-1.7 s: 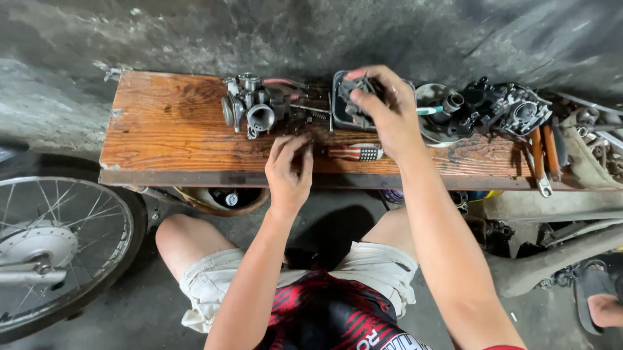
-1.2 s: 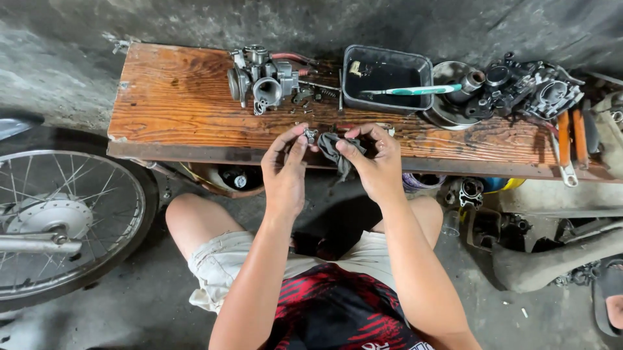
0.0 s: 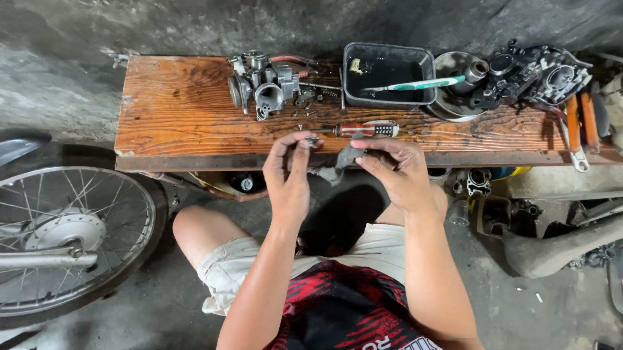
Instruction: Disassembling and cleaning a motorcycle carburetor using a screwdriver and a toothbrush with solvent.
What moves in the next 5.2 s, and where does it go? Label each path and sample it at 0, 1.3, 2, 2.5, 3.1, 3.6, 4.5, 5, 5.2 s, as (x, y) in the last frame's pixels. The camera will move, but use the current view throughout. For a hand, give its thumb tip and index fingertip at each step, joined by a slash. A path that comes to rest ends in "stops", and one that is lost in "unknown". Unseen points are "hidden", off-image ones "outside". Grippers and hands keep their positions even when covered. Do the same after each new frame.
gray cloth rag: (343, 160) (342, 161) (354, 165) (344, 177) (342, 180) (346, 179) (343, 182) (344, 174) (346, 181)
small round metal carburetor cover: (311, 142) (330, 135) (335, 139) (331, 138) (332, 137) (335, 141) stops
left hand: (303, 141)/(308, 137) (329, 144)/(321, 131) (330, 149)/(317, 130) (330, 148)/(328, 135) (334, 150)/(325, 132) (338, 149)/(329, 131) (338, 154)/(335, 138) stops
right hand: (355, 162)/(358, 147) (345, 150)/(352, 143) (368, 124)/(371, 120) (334, 142)/(341, 137) (338, 142)/(343, 137) (338, 145)/(341, 140) (337, 150)/(344, 144) stops

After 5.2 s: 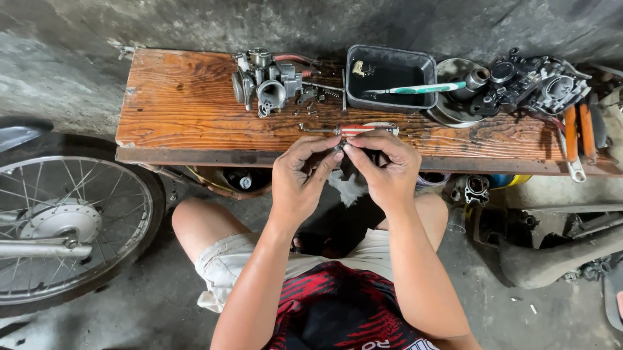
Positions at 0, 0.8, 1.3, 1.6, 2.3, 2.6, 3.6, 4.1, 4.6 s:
gray cloth rag: (348, 181) (353, 178) (352, 177) (341, 180) (341, 179) (341, 183) (336, 177) (336, 174) (341, 161)
small round metal carburetor cover: (342, 143) (338, 146) (332, 147) (333, 143) (329, 145) (330, 147) (347, 144) (357, 143) (357, 142)
left hand: (339, 154)/(337, 140) (340, 154)/(324, 125) (333, 153)/(322, 130) (332, 150)/(315, 142) (335, 155)/(324, 142) (332, 153)/(325, 136) (343, 157)/(345, 163) (329, 162)/(326, 165) (350, 159)/(351, 143)
right hand: (341, 148)/(349, 144) (348, 150)/(354, 143) (337, 148)/(341, 142) (339, 146)/(346, 139) (344, 143)/(352, 137) (339, 149)/(336, 149) (347, 156)/(347, 146) (361, 141)/(361, 137) (358, 144)/(363, 133)

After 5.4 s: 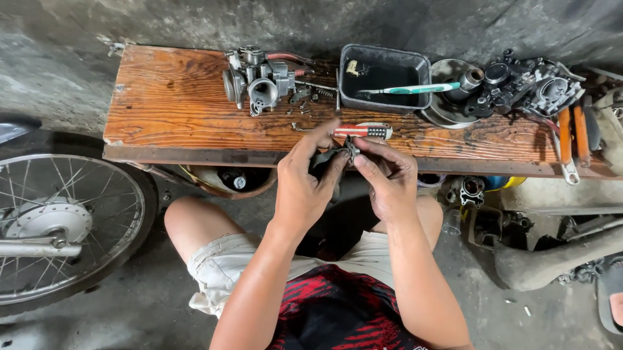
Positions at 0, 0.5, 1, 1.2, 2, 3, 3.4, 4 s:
gray cloth rag: (328, 165) (328, 162) (320, 177) (314, 170) (340, 158) (354, 161) (345, 155) (331, 160)
small round metal carburetor cover: (351, 150) (354, 149) (351, 154) (343, 154) (361, 156) (365, 159) (362, 152) (362, 150)
left hand: (341, 151)/(337, 122) (345, 158)/(359, 155) (346, 161)/(348, 155) (337, 162)/(336, 154) (346, 160)/(356, 151) (344, 164)/(360, 160) (346, 155)/(351, 141) (342, 157)/(346, 145)
right hand: (353, 161)/(359, 142) (357, 161)/(360, 144) (350, 165)/(356, 144) (342, 169)/(352, 151) (368, 151)/(363, 144) (372, 155)/(369, 149) (374, 156)/(368, 146) (368, 161)/(372, 144)

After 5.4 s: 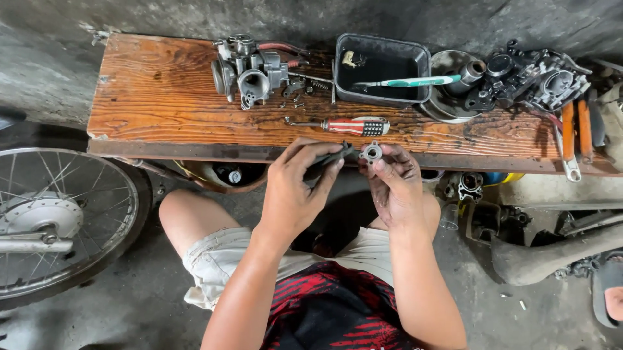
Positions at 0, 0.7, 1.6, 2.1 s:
gray cloth rag: (325, 162) (334, 168) (310, 166) (321, 159)
small round metal carburetor cover: (371, 153) (365, 153) (336, 149) (347, 159)
left hand: (339, 163)/(342, 150) (351, 159)/(350, 152) (327, 158)/(324, 151) (331, 157)/(332, 149)
right hand: (376, 164)/(383, 150) (369, 167)/(379, 152) (337, 163)/(349, 143) (347, 170)/(350, 154)

